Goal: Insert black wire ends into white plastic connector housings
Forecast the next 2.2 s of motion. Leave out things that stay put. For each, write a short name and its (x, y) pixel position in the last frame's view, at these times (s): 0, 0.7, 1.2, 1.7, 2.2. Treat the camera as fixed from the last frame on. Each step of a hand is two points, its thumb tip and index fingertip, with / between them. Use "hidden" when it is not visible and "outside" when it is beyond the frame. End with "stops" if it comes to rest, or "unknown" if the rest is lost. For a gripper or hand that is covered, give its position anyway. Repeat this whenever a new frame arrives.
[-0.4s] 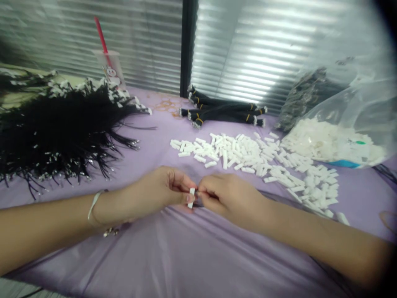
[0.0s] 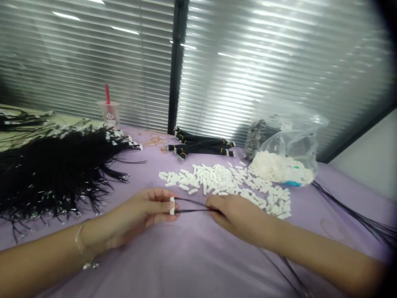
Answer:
black wires with white connector: (197, 208) (207, 189) stops
banded bundle of black wires: (201, 139) (201, 139) (201, 139) (201, 139) (198, 130)
left hand: (178, 205)/(179, 199) (170, 185)/(168, 180) (165, 177)/(163, 172) (198, 150)/(196, 145) (188, 130)/(182, 123)
right hand: (214, 212)/(214, 216) (250, 195)/(256, 198) (254, 198)/(248, 193) (252, 194)/(248, 195) (254, 195)/(249, 194)

